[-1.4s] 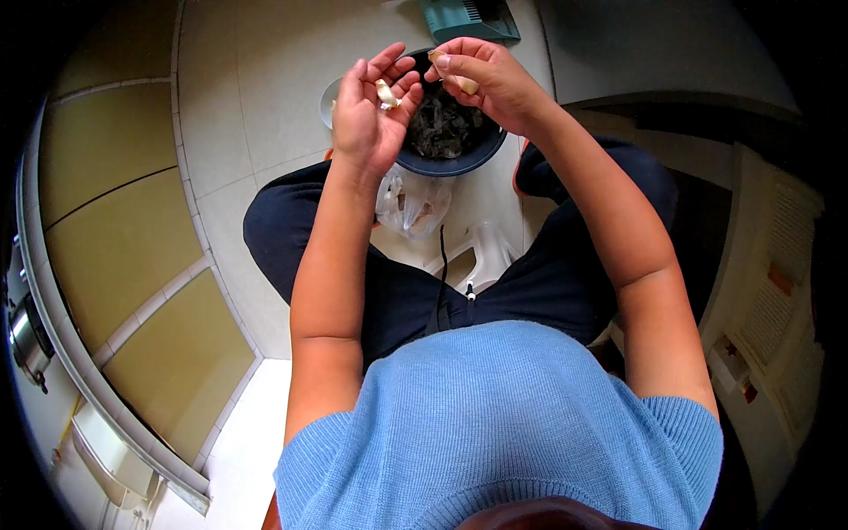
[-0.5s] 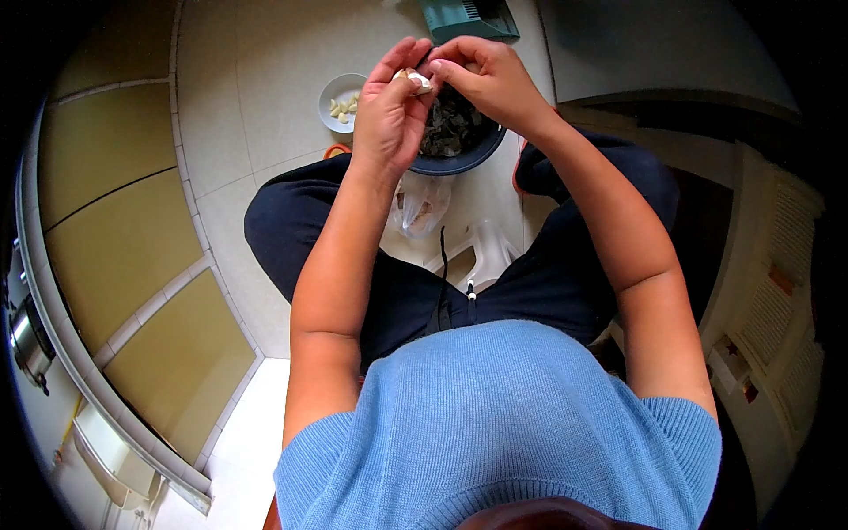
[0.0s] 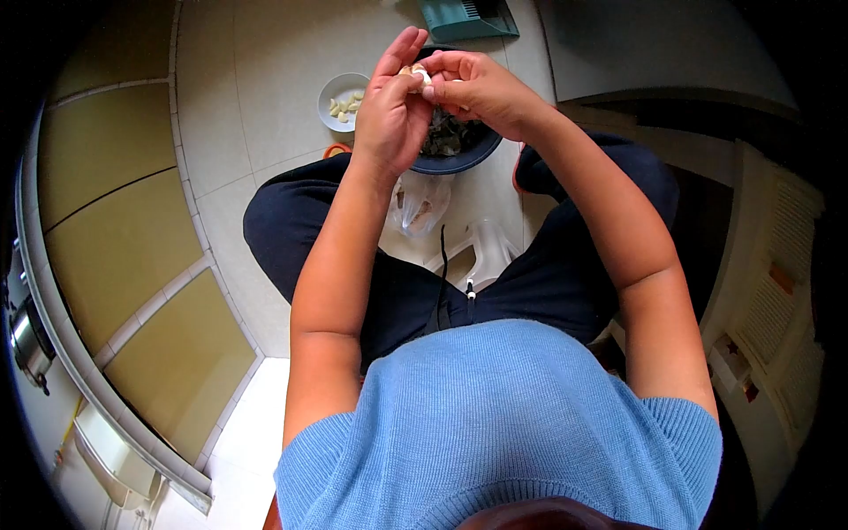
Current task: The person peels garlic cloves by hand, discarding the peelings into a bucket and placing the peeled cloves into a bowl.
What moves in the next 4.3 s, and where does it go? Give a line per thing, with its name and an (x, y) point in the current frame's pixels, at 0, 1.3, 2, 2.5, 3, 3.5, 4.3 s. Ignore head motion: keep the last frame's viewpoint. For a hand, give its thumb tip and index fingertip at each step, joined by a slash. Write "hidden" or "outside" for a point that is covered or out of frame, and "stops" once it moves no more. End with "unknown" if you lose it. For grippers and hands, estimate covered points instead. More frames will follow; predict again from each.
plump garlic clove: (420, 77) hidden hidden hidden (411, 79) (431, 62) (417, 54)
left hand: (418, 72)/(417, 33) (430, 104)/(426, 102) (443, 106)/(437, 108) (454, 92)/(451, 96) (402, 72)/(409, 81) (431, 64)/(436, 62) (407, 54)/(417, 61)
right hand: (424, 90)/(415, 81) (494, 19)/(487, 15) (477, 27)/(468, 25) (472, 23)/(464, 22) (434, 78)/(416, 60) (445, 59)/(440, 57) (450, 60)/(453, 60)

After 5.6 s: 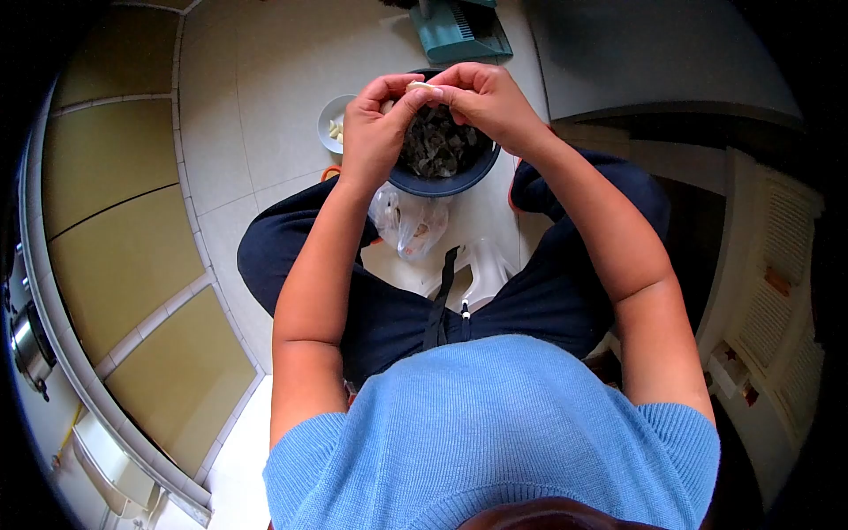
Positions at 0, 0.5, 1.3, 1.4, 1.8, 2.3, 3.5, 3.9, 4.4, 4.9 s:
left hand: (427, 91)/(425, 80) (419, 91)/(419, 70) (425, 104)/(426, 90) (424, 97)/(420, 87) (423, 101)/(413, 100) (413, 98)/(413, 93) (414, 99)/(410, 98) (402, 89)/(402, 82) (419, 102)/(413, 99) (412, 92)/(408, 89)

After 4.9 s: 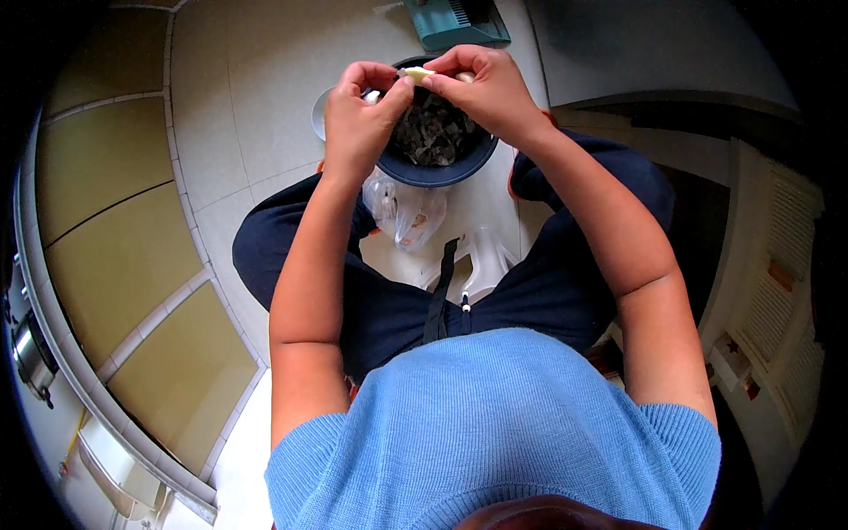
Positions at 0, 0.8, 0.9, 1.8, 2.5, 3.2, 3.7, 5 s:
plump garlic clove: (417, 74) (416, 78) (415, 78) (414, 80) (414, 71) (415, 78) (432, 56) (427, 74)
left hand: (406, 80)/(401, 77) (405, 85)/(402, 89) (404, 85)/(400, 87) (403, 88)/(402, 86) (399, 78)/(400, 80) (397, 78)/(400, 77) (408, 80)/(411, 82) (419, 92)/(409, 93)
right hand: (427, 80)/(428, 73) (427, 79)/(424, 70) (427, 78)/(424, 72) (428, 82)/(423, 71) (427, 73)/(417, 64) (420, 84)/(410, 77) (437, 62)/(426, 55) (426, 78)/(426, 71)

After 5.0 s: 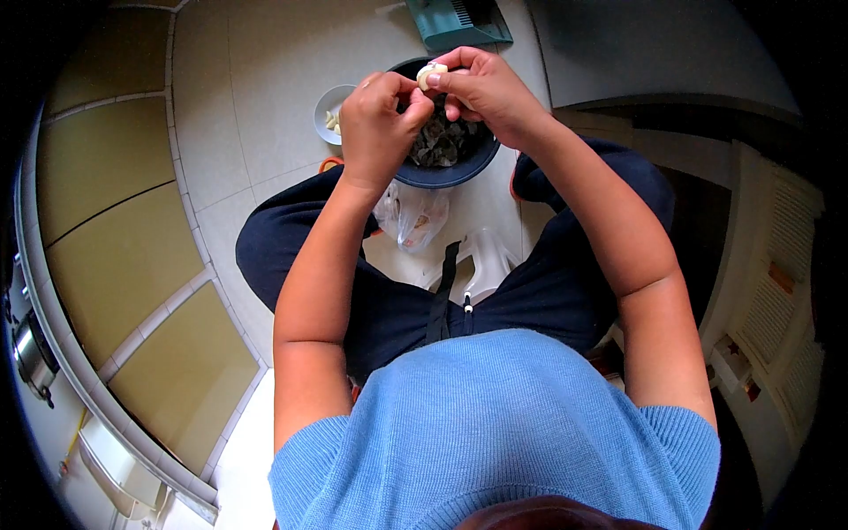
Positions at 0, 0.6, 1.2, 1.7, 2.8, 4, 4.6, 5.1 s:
left hand: (423, 93)/(413, 94) (418, 93)/(406, 95) (423, 96)/(416, 92) (416, 90)/(408, 91) (405, 93)/(400, 92) (423, 86)/(418, 79) (420, 88)/(419, 78) (410, 85)/(404, 83)
right hand: (430, 79)/(430, 72) (429, 82)/(431, 81) (430, 93)/(430, 94) (425, 87)/(424, 82) (432, 81)/(416, 68) (428, 72)/(417, 71) (440, 61)/(422, 71) (432, 73)/(414, 71)

